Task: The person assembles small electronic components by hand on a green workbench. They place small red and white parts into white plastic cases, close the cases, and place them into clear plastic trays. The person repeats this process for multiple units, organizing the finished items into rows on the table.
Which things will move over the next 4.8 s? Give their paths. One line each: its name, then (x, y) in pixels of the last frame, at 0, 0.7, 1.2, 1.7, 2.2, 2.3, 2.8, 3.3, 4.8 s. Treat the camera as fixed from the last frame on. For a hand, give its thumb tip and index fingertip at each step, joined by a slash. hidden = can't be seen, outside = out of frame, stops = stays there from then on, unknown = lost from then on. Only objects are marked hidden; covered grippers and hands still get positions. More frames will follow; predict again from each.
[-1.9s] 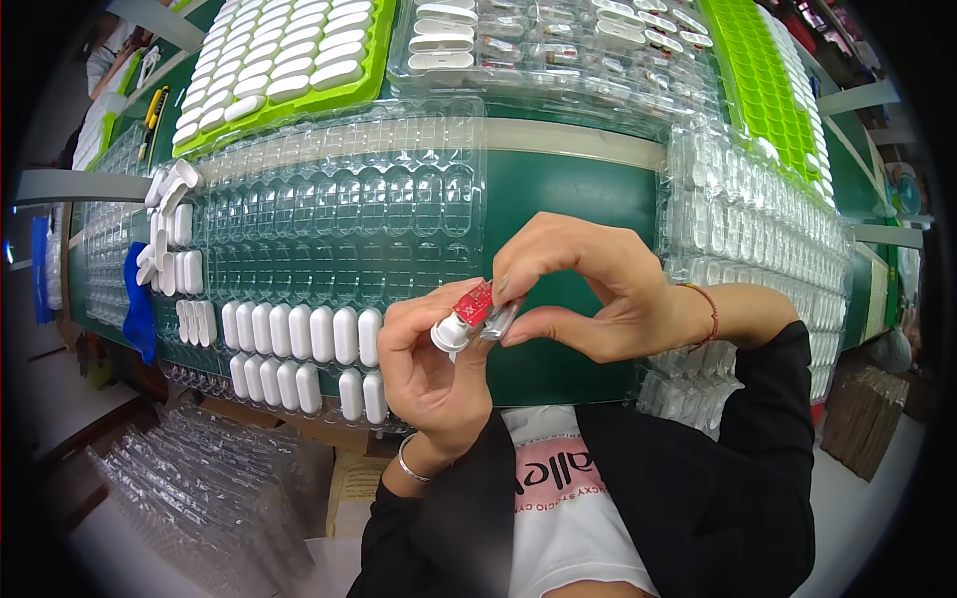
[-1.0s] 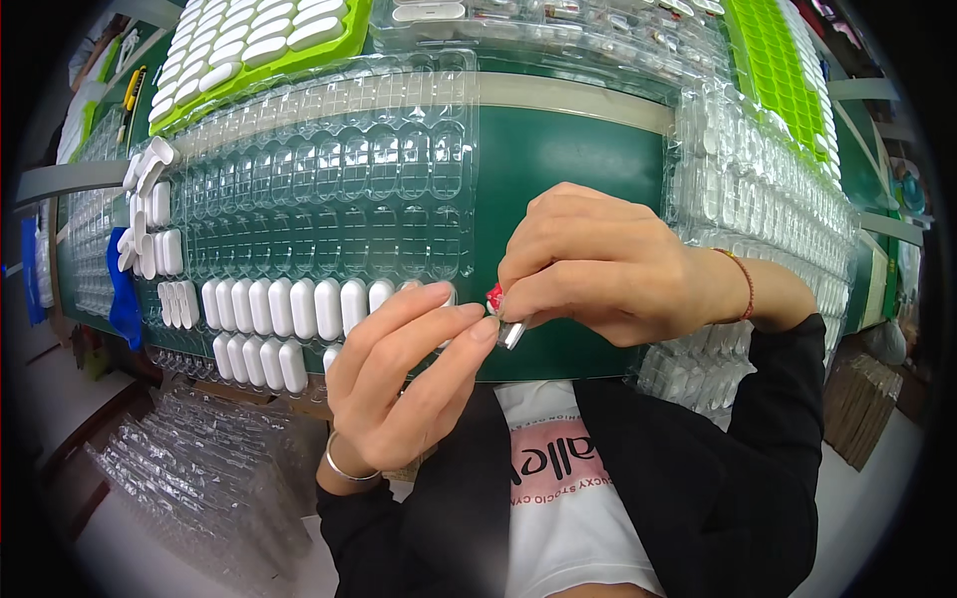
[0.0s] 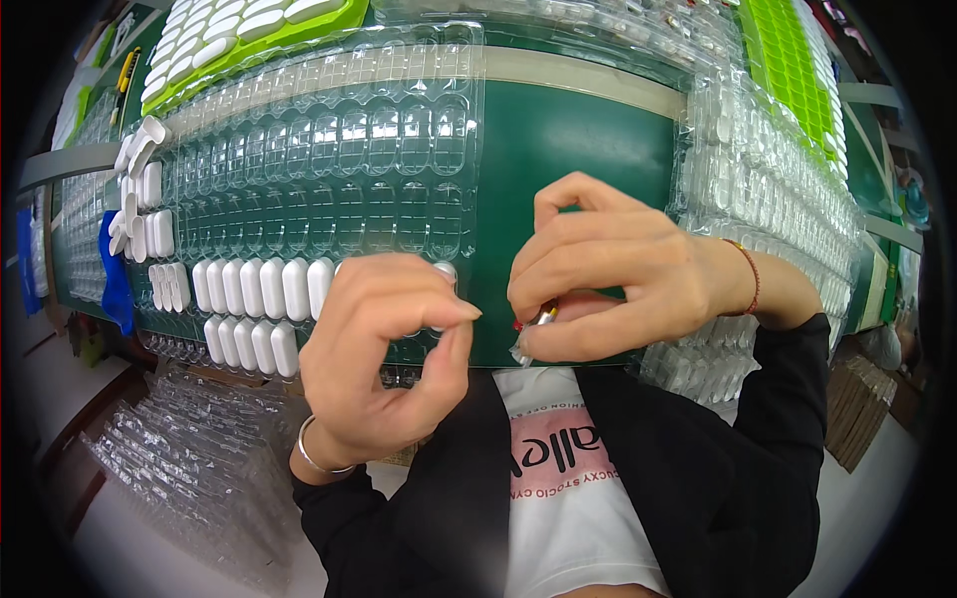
white insert with red circuit board and battery: (531, 329) (521, 290) (530, 254) (536, 259) (527, 307) (527, 289) (504, 257) (520, 242) (509, 264)
left hand: (459, 318)/(461, 304) (486, 340)/(501, 321) (526, 377)/(533, 352) (501, 317)/(515, 309) (543, 336)/(483, 288) (539, 330)/(488, 255) (508, 277)/(485, 232) stops
right hand: (559, 329)/(543, 338) (559, 315)/(562, 315) (555, 278)/(557, 275) (560, 311)/(548, 293) (563, 288)/(557, 294) (563, 272)/(553, 272) (557, 236)/(530, 217) (555, 216)/(542, 187) (558, 262)/(536, 236)

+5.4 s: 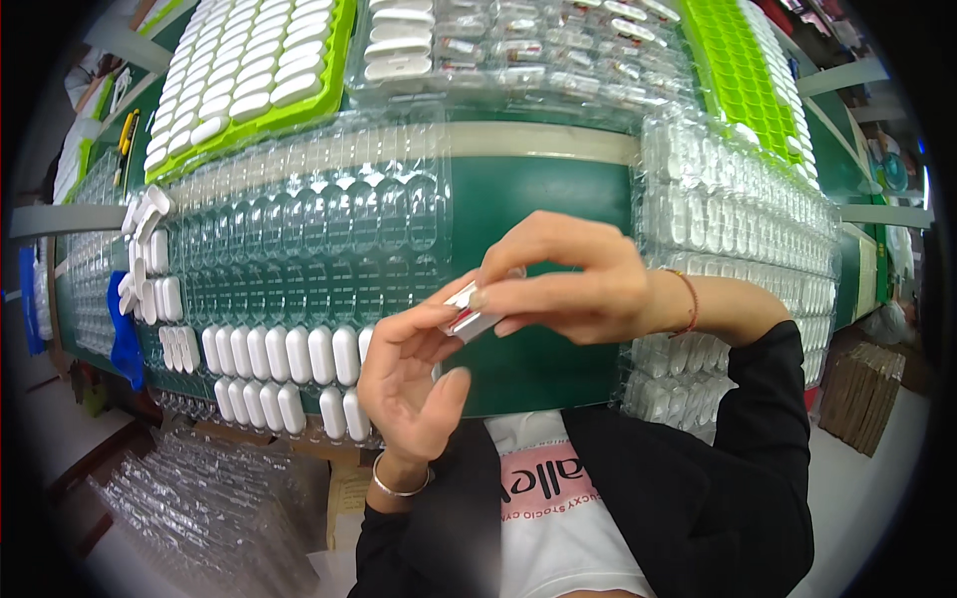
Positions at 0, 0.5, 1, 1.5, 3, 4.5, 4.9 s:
white insert with red circuit board and battery: (476, 308) (487, 213) outside hidden hidden hidden hidden
white insert with red circuit board and battery: hidden hidden hidden outside (487, 326) (499, 276) (656, 9)
left hand: (468, 351)/(435, 300) (474, 317)/(419, 257) (437, 320)/(452, 307) (440, 313)/(451, 299) (496, 338)/(470, 311) (500, 344)/(454, 314) (447, 338)/(451, 327)
right hand: (505, 330)/(488, 306) (535, 222)/(517, 206) outside outside (510, 328)/(499, 299) (540, 259)/(524, 241) (666, 12)/(666, 7)

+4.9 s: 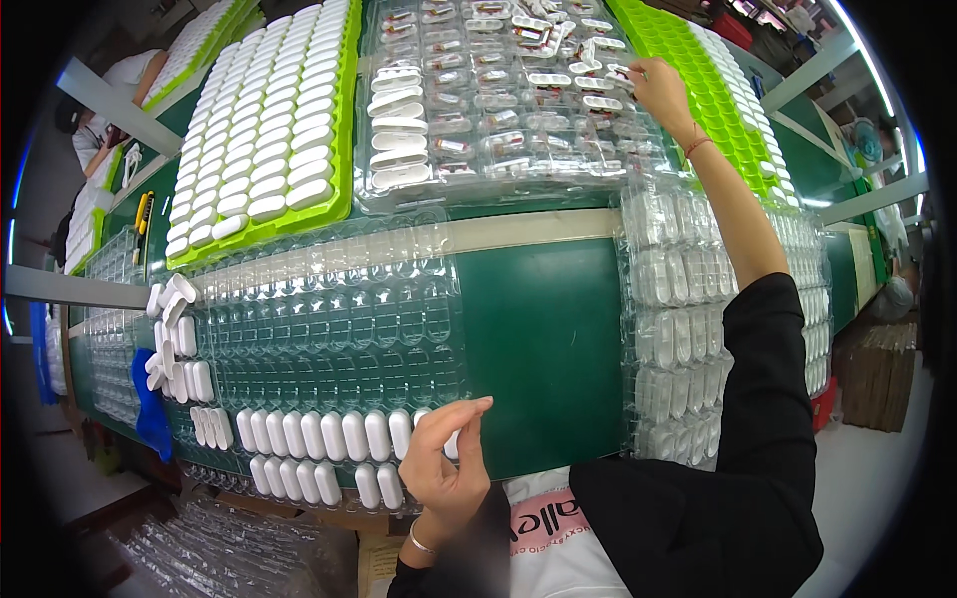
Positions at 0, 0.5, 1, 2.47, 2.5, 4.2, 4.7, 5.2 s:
white insert with red circuit board and battery: hidden (390, 29) (384, 24) (483, 392) (486, 394) (496, 407) (507, 416) (508, 416)
left hand: (468, 416)/(471, 407) (455, 393)/(456, 385) (456, 386)/(457, 374) (473, 413)/(448, 389) (475, 414)/(455, 393) (515, 412)/(482, 392) (525, 423)/(497, 409) (524, 420)/(493, 404)
right hand: (630, 74)/(629, 68) (407, 36)/(401, 31) (399, 30)/(394, 25) (501, 392)/(500, 362) (505, 394)/(504, 368) (516, 399)/(505, 387) (525, 407)/(518, 397) (525, 401)/(529, 399)

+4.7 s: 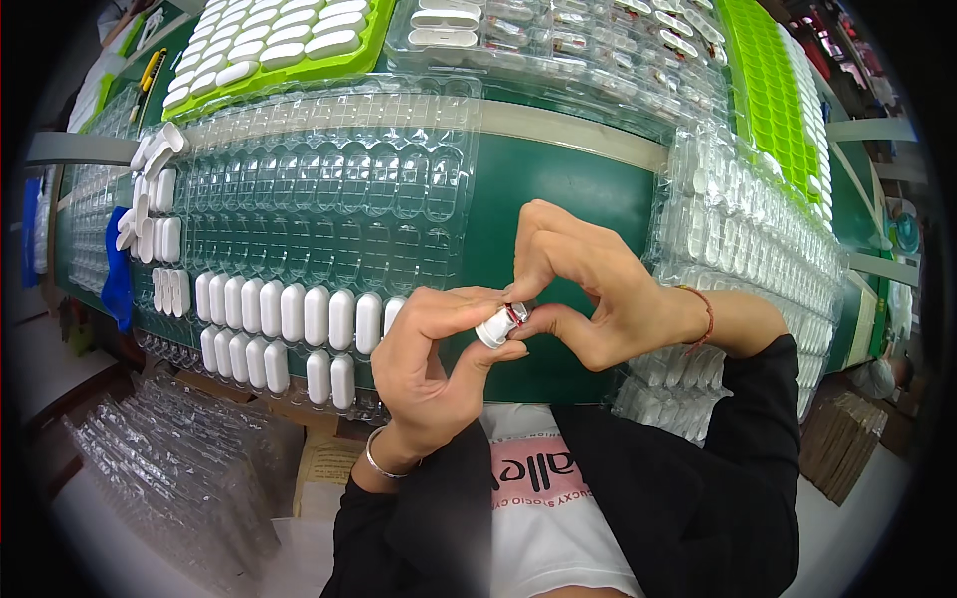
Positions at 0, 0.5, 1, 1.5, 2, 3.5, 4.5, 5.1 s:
white insert with red circuit board and battery: (502, 321) (503, 321) (488, 316) (493, 312) (477, 306) (480, 290) outside hidden
left hand: (518, 337)/(492, 308) (520, 333)/(489, 301) (500, 338)/(467, 299) (501, 326)/(473, 295) (463, 334)/(436, 294) (446, 292)/(463, 244) (434, 286)/(448, 260) (456, 284)/(471, 267)
right hand: (524, 317)/(522, 301) (525, 310)/(535, 306) (531, 333)/(530, 301) (511, 335)/(493, 283) (501, 327)/(485, 267) (513, 288)/(499, 270) outside outside

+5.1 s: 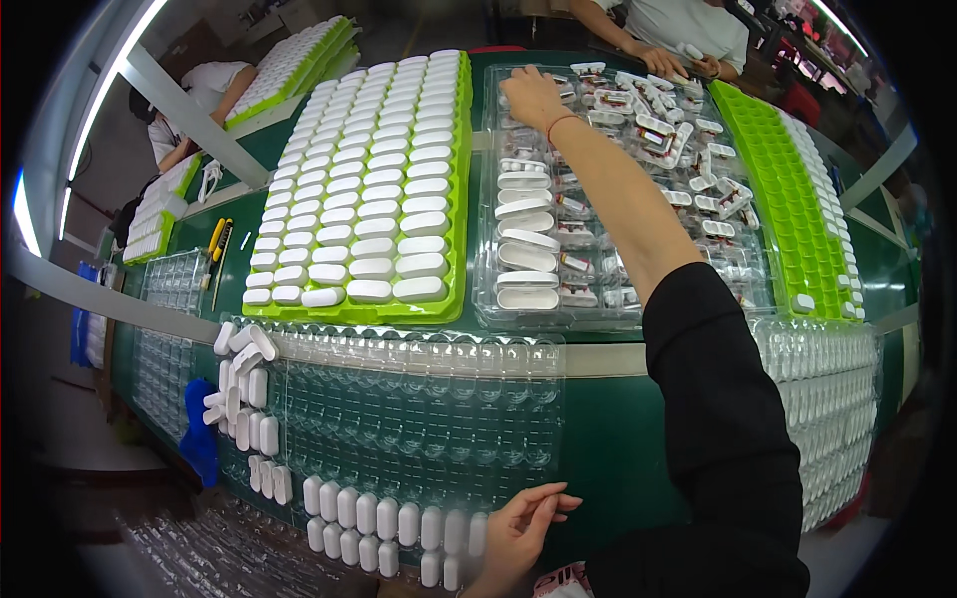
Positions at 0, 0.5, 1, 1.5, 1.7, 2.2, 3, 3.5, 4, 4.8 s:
white insert with red circuit board and battery: hidden hidden (511, 82) (491, 285) (534, 462) (560, 539) (570, 548) (573, 548) (574, 544) (569, 561)
left hand: (552, 501)/(562, 484) (554, 495)/(566, 478) (553, 496)/(565, 479) (541, 509)/(551, 490) (512, 526)/(488, 491) (562, 547)/(545, 538) (574, 542)/(564, 535) (578, 543)/(560, 536) (592, 544)/(569, 531) (583, 557)/(568, 546)
right hand: (515, 101)/(509, 94) (523, 106)/(516, 83) (522, 95)/(514, 80) (526, 283)/(510, 258) (574, 452)/(565, 434) (587, 534)/(568, 538) (592, 548)/(591, 542) (590, 564)/(580, 547) (591, 543)/(592, 538) (599, 566)/(564, 524)

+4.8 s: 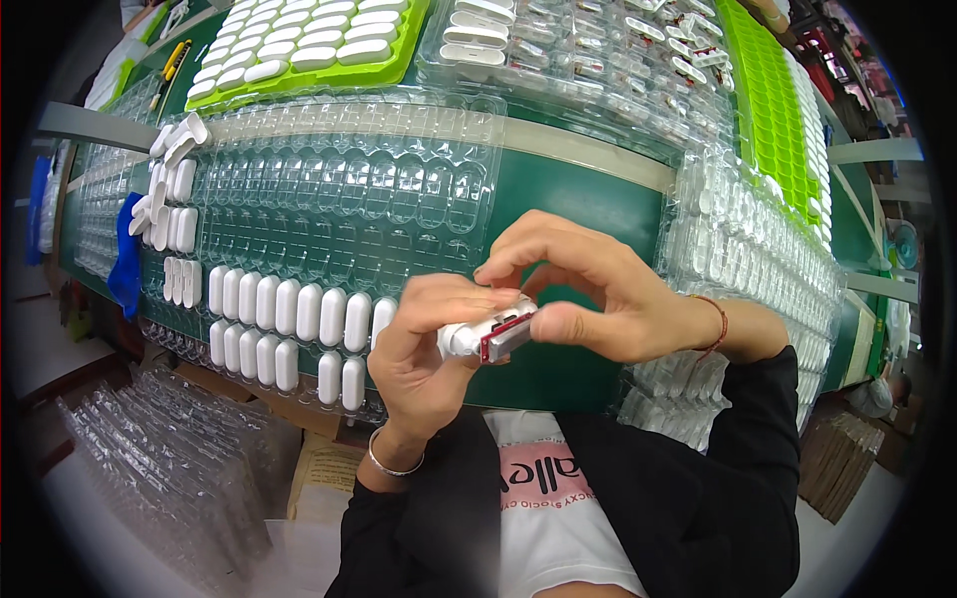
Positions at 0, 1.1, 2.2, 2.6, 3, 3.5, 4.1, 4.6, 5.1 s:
white insert with red circuit board and battery: (487, 332) (497, 265) (498, 268) (490, 292) (496, 299) (544, 264) (561, 277) stops
empty white case shell: (193, 283) (193, 283) (193, 283) (193, 283) (193, 283) (187, 278) (180, 271) (553, 358) (579, 394)
left hand: (507, 343)/(487, 309) (492, 281)/(470, 223) (482, 284)/(476, 235) (486, 309)/(472, 267) (495, 305)/(491, 276) (215, 225)/(213, 214) (191, 274)/(180, 276) (551, 368)/(544, 325) (569, 399)/(577, 357)
right hand: (528, 332)/(483, 263) (511, 268)/(476, 255) (519, 271)/(470, 288) (512, 259)/(513, 319) (523, 270)/(497, 311) (564, 245)/(560, 243) (668, 270)/(657, 262) (796, 355)/(786, 352) (734, 379)/(747, 373)

